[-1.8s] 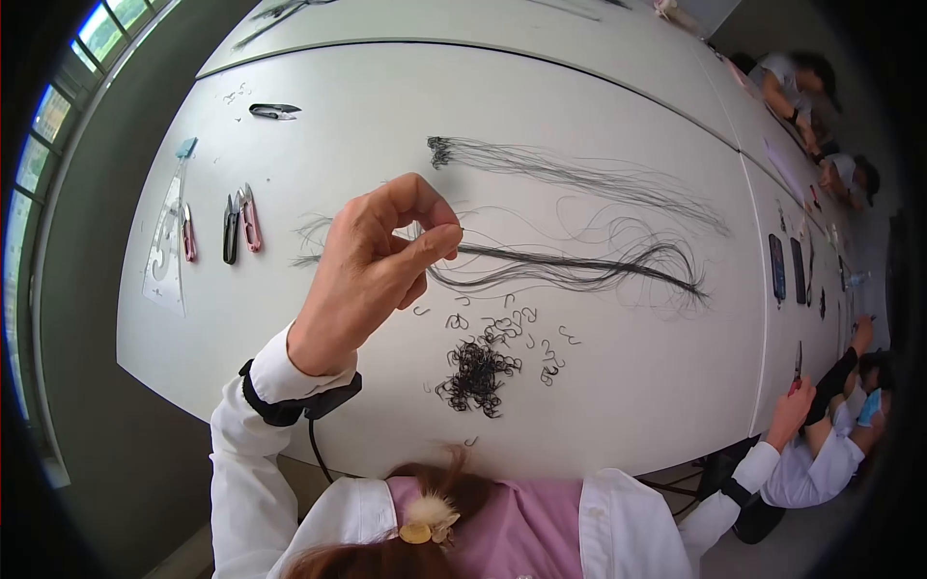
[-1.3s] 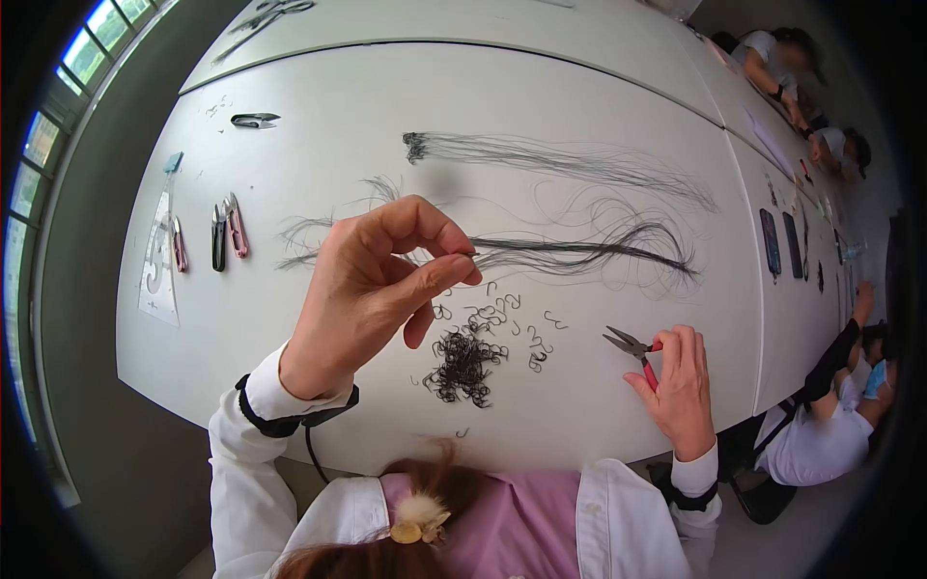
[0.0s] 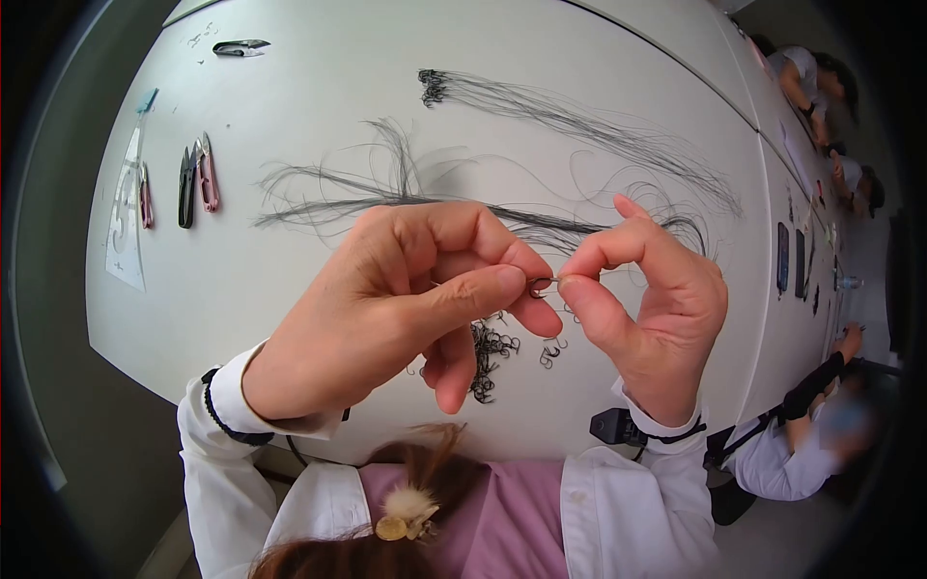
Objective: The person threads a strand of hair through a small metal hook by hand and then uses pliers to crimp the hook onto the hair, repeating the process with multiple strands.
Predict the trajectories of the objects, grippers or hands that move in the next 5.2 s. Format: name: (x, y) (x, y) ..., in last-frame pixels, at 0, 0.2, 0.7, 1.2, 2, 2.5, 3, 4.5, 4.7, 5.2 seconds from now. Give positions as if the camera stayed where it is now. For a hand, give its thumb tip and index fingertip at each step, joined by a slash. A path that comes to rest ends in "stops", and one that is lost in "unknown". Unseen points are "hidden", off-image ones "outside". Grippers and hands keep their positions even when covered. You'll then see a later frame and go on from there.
small metal hook with attached strand: (540, 285) (543, 282) (531, 284) (543, 293) (503, 260) (419, 98) (438, 85) hidden hidden hidden
single black hair strand: hidden hidden hidden hidden hidden hidden hidden (506, 196) (520, 209) (513, 263)
left hand: (526, 269)/(530, 292) (515, 246)/(526, 274) (514, 256)/(501, 296) (519, 302)/(519, 305) (500, 245)/(480, 262) (414, 91)/(412, 99) (434, 87)/(424, 86) (478, 167)/(466, 170) (478, 185)/(471, 189) (449, 264)/(461, 258)
right hand: (571, 289)/(582, 280) (571, 289)/(586, 280) (559, 290)/(568, 280) (564, 290)/(577, 291) (553, 295)/(560, 294) (757, 200)/(758, 203) (762, 202)/(764, 194) (546, 246)/(553, 258) (568, 248)/(578, 250) (558, 259)/(572, 261)

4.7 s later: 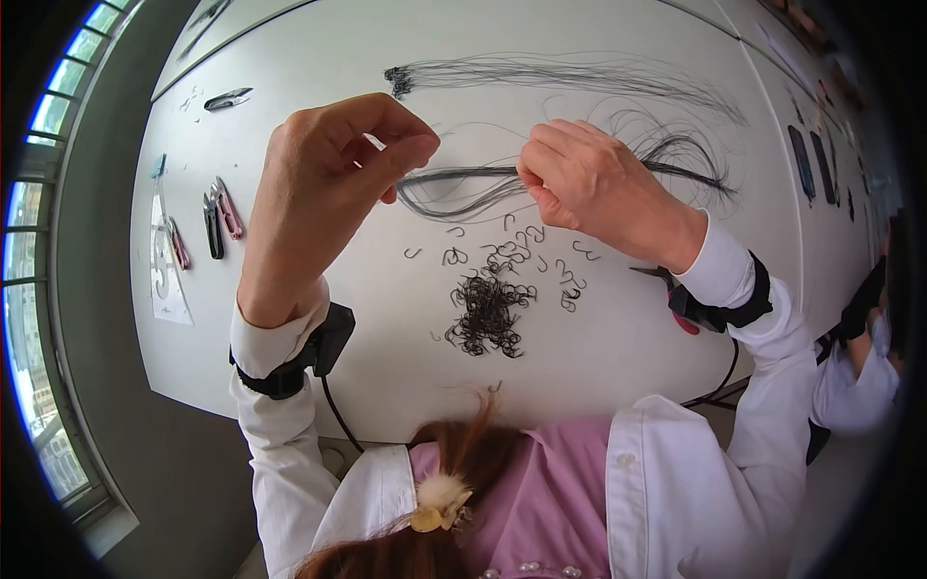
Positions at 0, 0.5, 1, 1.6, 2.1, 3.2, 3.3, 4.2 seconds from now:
single black hair strand: (481, 156) (501, 212) (499, 209) (492, 183) (589, 160) (539, 243) (544, 226) (556, 232)
left hand: (424, 143)/(423, 149) (446, 230)/(452, 220) (441, 217)/(442, 209) (458, 192)/(455, 183) (451, 161)/(441, 164) (497, 252)/(494, 249) (472, 248)/(467, 246) (495, 303)/(491, 292)
right hand: (551, 185)/(557, 182) (543, 198)/(556, 196) (549, 199)/(559, 197) (510, 176)/(528, 182) (682, 168)/(686, 180) (559, 232)/(561, 238) (571, 223)/(575, 232) (575, 225)/(577, 228)

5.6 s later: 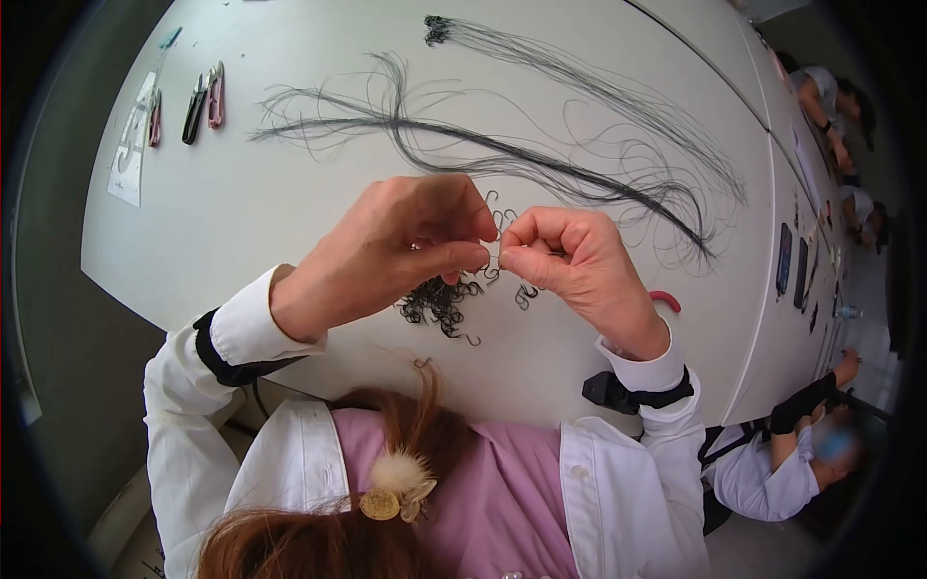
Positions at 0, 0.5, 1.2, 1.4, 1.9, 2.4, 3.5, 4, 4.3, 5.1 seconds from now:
single black hair strand: (500, 258) (515, 238) (645, 141) (611, 114) (615, 119) (624, 176) (629, 212) (622, 227) (624, 187) (614, 167)
small metal hook: (490, 258) (511, 242) (609, 138) (606, 109) (613, 117) hidden hidden hidden (624, 185) (607, 162)
left hand: (484, 254)/(473, 250) (499, 269)/(485, 235) (609, 137)/(594, 144) (596, 104)/(586, 99) (609, 108)/(587, 116) (633, 189)/(607, 190) (627, 236)/(598, 235) (620, 241)/(592, 235) (634, 182)/(605, 198) (601, 165)/(574, 163)
right hand: (503, 252)/(506, 261) (522, 235)/(528, 240) (690, 134)/(669, 133) (640, 128)/(608, 130) (633, 126)/(592, 126) (625, 182)/(625, 156) (627, 214)/(641, 196) (617, 238)/(626, 211) (626, 194)/(639, 186) (615, 175)/(632, 146)

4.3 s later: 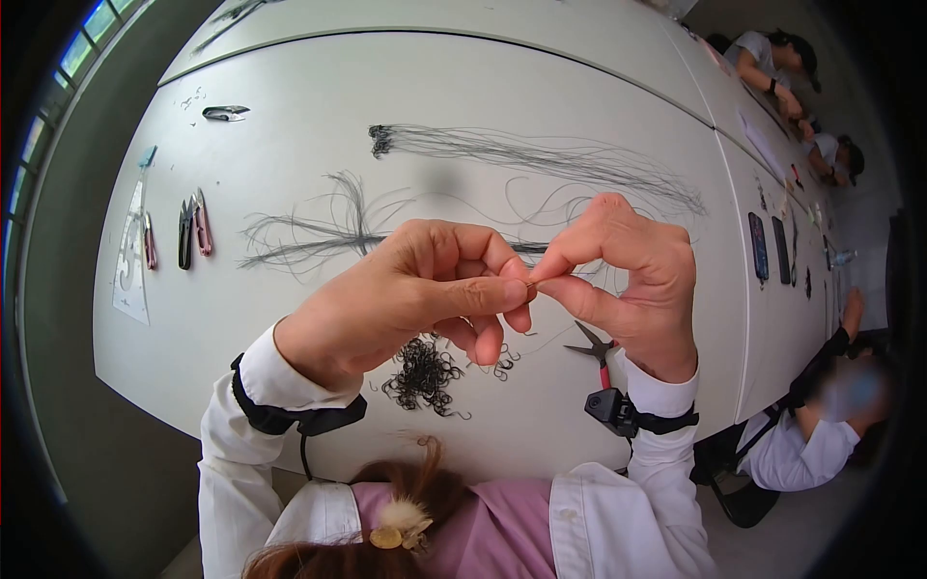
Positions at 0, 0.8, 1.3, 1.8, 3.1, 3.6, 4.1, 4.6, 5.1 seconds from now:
single black hair strand: (533, 285) (523, 270) (520, 269) (512, 244) (525, 216) (524, 238) (508, 254) (507, 253) (500, 265)
small metal hook: (529, 287) (513, 270) (508, 271) (503, 240) (475, 242) (485, 249) (495, 257) (493, 255) (496, 264)
left hand: (534, 285)/(518, 299) (509, 274)/(487, 278) (505, 283)/(486, 282) (492, 247)/(474, 255) (446, 252)/(441, 252) (459, 260)/(454, 253) (466, 269)/(462, 262) (466, 265)/(466, 261) (467, 273)/(474, 264)
right hand: (542, 285)/(546, 280) (530, 271)/(535, 247) (531, 264)/(542, 246) (486, 264)/(443, 237) (612, 218)/(597, 193) (569, 264)/(576, 228) (553, 274)/(541, 238) (550, 279)/(542, 242) (518, 274)/(518, 248)

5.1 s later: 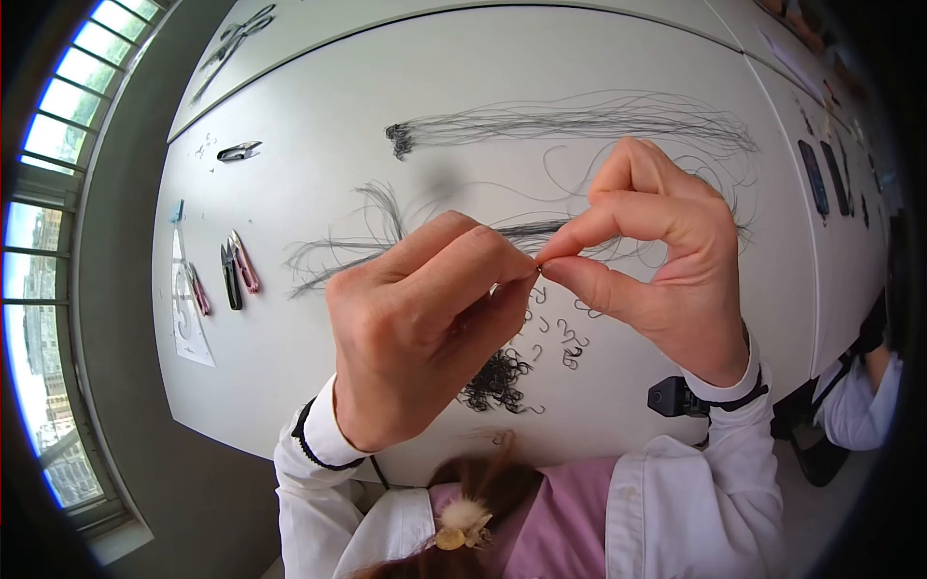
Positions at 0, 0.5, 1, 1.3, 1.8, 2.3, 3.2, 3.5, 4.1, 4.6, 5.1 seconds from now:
single black hair strand: (542, 268) (550, 264) (547, 260) (560, 264) (567, 270) (522, 302) (593, 309) (574, 285) (529, 255) (514, 272) (536, 278)
small metal hook: (537, 268) (548, 268) (540, 260) (532, 265) (545, 301) (508, 252) (568, 308) (552, 287) (515, 254) (511, 242) (520, 245)
left hand: (507, 282)/(511, 275) (514, 280)/(513, 275) (498, 275)/(502, 272) (483, 277)/(486, 274) (519, 315)/(503, 317) (477, 267)/(468, 264) (527, 320)/(536, 317) (505, 292)/(505, 292) (494, 268)/(469, 264) (472, 258)/(459, 259) (475, 259)/(476, 265)
right hand: (566, 271)/(559, 245) (568, 266)/(575, 259) (565, 272)/(560, 245) (599, 275)/(593, 244) (574, 249)/(582, 231) (571, 351)/(560, 337) (554, 279)/(565, 270) (526, 313)/(534, 299) (526, 309)/(512, 213) (517, 296)/(524, 287) (601, 334)/(572, 292)

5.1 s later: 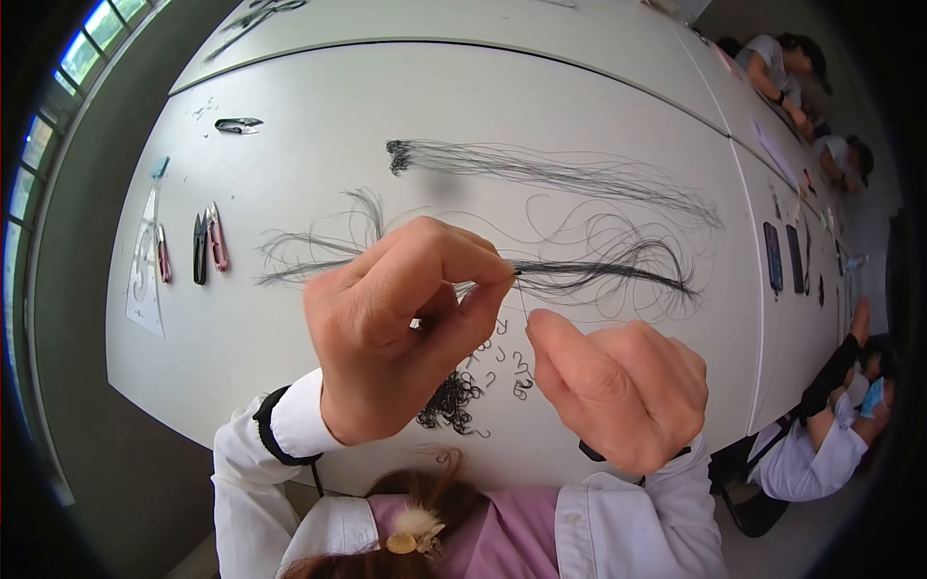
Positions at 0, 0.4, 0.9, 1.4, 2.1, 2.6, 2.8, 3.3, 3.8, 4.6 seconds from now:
single black hair strand: (524, 301) (550, 308) (555, 310) (548, 305) (555, 310) (547, 322) (550, 322) (540, 316) (558, 308) (551, 314)
small metal hook: (517, 271) (541, 304) (555, 327) (543, 306) (553, 329) (547, 330) (552, 335) (526, 289) (536, 312) (541, 315)
left hand: (473, 276)/(479, 280) (498, 311)/(509, 309) (514, 329)/(519, 331) (507, 309)/(508, 313) (515, 336)/(512, 334) (511, 338)/(501, 342) (514, 339)/(508, 343) (511, 300)/(485, 300) (501, 321)/(496, 322) (503, 327)/(497, 320)
right hand: (568, 359)/(555, 316) (588, 340)/(570, 314) (583, 292)/(586, 277) (544, 300)/(549, 290) (560, 287)/(566, 270) (573, 318)/(570, 303) (577, 307)/(573, 296) (574, 330)/(574, 320) (585, 300)/(590, 290) (566, 329)/(576, 299)

